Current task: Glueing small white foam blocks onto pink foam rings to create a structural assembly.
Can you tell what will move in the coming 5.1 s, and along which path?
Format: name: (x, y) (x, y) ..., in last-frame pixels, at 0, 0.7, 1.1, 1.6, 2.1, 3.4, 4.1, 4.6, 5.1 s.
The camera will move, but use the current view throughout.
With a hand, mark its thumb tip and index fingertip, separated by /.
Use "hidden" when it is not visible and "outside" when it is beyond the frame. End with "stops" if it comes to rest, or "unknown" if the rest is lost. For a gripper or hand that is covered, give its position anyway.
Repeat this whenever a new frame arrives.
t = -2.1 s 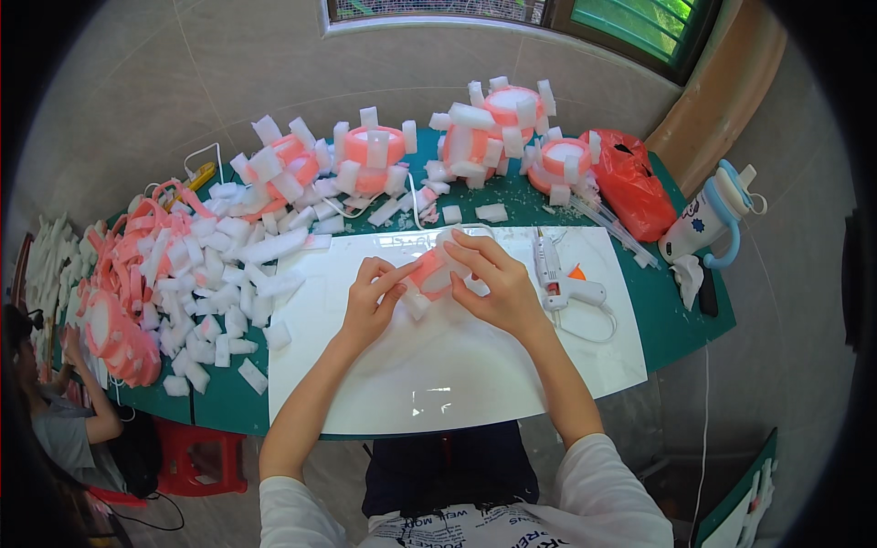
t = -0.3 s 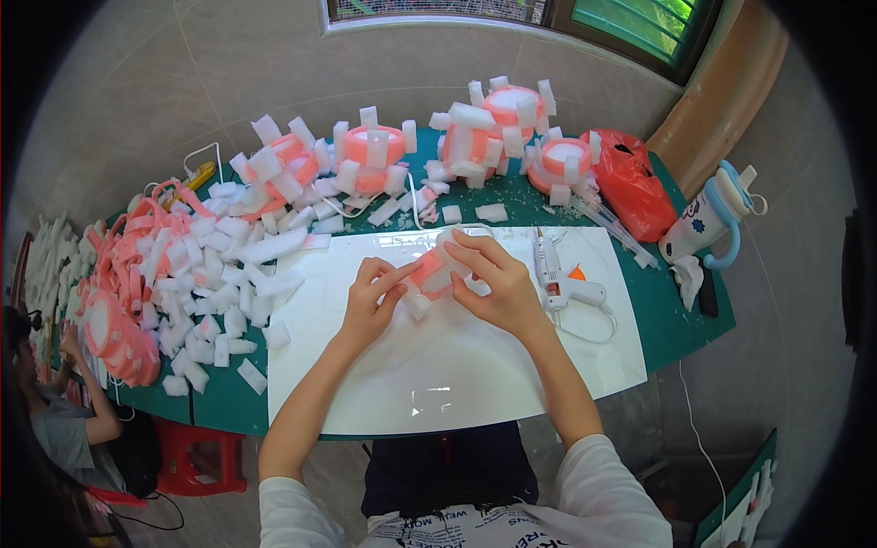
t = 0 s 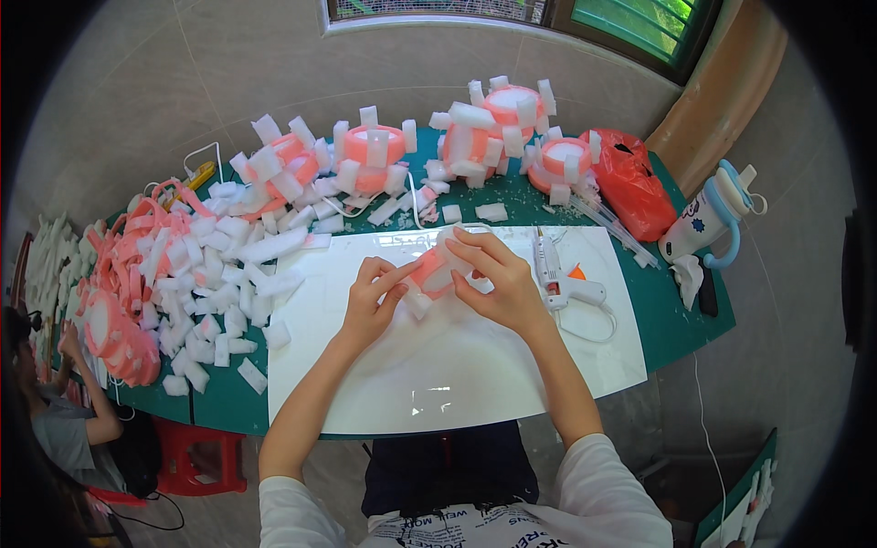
right hand: (456, 279)/(449, 244) (458, 277)/(452, 242) (464, 269)/(457, 235) (468, 263)/(465, 229) stops

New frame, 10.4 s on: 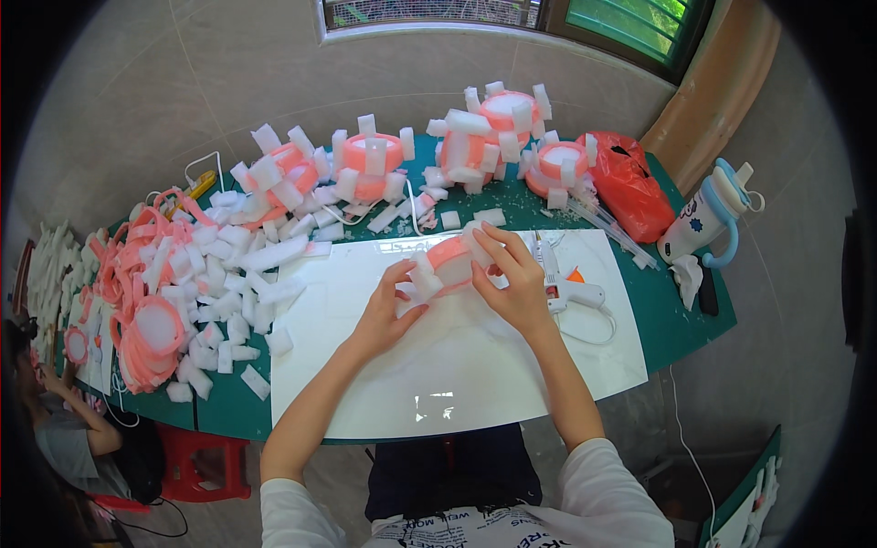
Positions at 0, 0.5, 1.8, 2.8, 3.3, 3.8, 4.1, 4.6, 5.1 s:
pink foam ring with white blocks attached: (449, 263) (438, 268) (417, 252) (410, 256) (415, 260) (417, 259) (420, 262) (424, 255) (427, 255)
white hot glue gun: (555, 285) (555, 285) (555, 285) (555, 285) (555, 285) (555, 285) (555, 285) (551, 279) (578, 252)
left hand: (422, 306)/(413, 263) (423, 312)/(413, 267) (393, 270)/(376, 237) (386, 269)/(367, 235) (381, 268)/(371, 239) (386, 271)/(381, 235) (392, 267)/(391, 239) (395, 260)/(398, 230) (400, 266)/(404, 230)
right hand: (476, 267)/(476, 232) (466, 278)/(461, 240) (465, 267)/(485, 214) (444, 285)/(452, 259) (431, 297)/(445, 276) (452, 304)/(462, 292) (511, 292)/(519, 288) (580, 301)/(575, 263) (559, 282)/(559, 263)

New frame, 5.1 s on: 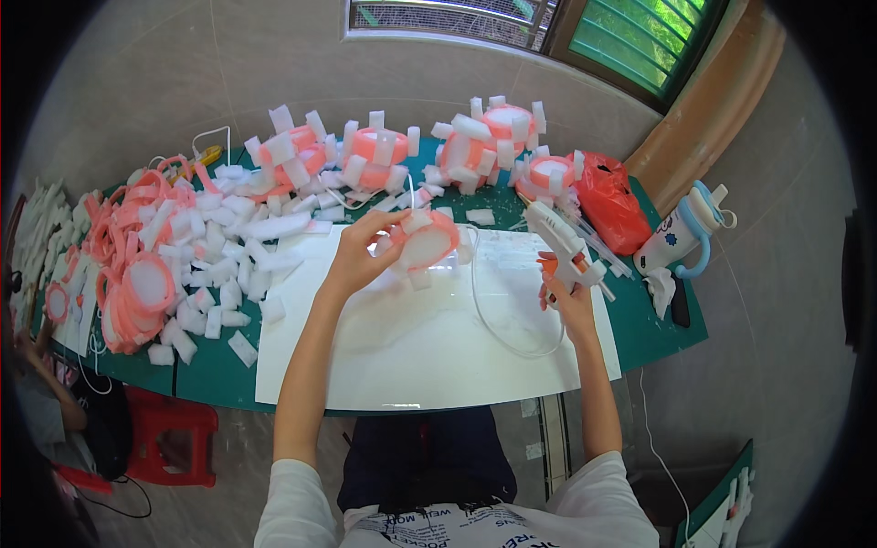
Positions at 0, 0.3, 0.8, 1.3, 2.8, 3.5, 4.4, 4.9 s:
white hot glue gun: (562, 247) (520, 246) (496, 246) (497, 246) (567, 239) hidden (528, 283) (528, 283)
small white foam block: hidden hidden hidden hidden hidden hidden (232, 228) (448, 184)
left hand: (399, 247)/(406, 215) (402, 246)/(402, 223) (398, 247)/(397, 230) (396, 248)/(395, 232) (401, 248)/(398, 231) (409, 248)/(406, 231) (419, 248)/(416, 229) (406, 248)/(404, 231)
right hand: (542, 276)/(543, 260) (507, 290)/(498, 273) (484, 287)/(480, 284) (485, 289)/(486, 287) (550, 269)/(556, 256) (460, 260)/(449, 232) (232, 231)/(234, 217) (452, 207)/(452, 177)

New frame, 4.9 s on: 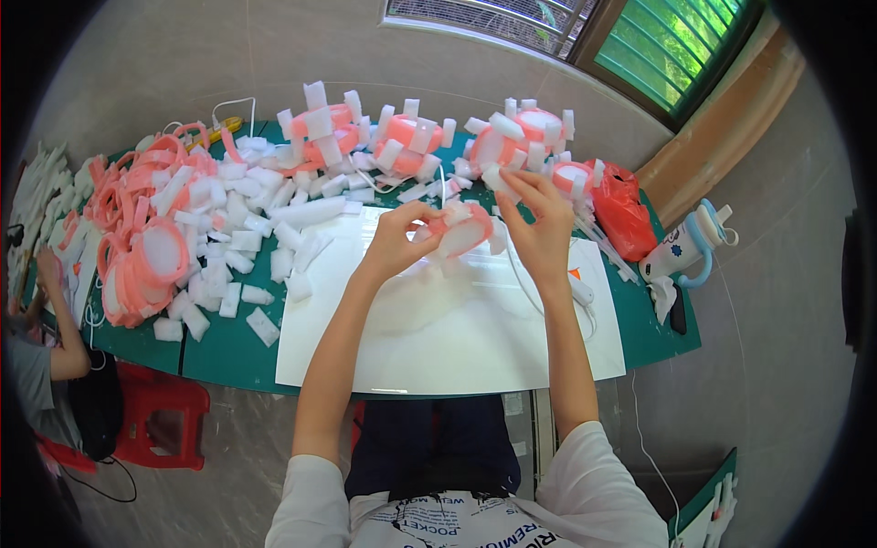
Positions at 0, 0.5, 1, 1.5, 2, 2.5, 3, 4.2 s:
small white foam block: (495, 178) (474, 207) (470, 213) (471, 214) (472, 218) stops
left hand: (438, 236)/(437, 220) (438, 239)/(439, 222) (436, 240)/(436, 223) (435, 242)/(433, 224) (433, 242)/(433, 225) (435, 243)/(438, 227) (432, 246)/(439, 228) (429, 252)/(442, 226)
right hand: (496, 200)/(499, 172) (467, 230)/(475, 203) (476, 237)/(473, 210) (482, 233)/(471, 212) stops

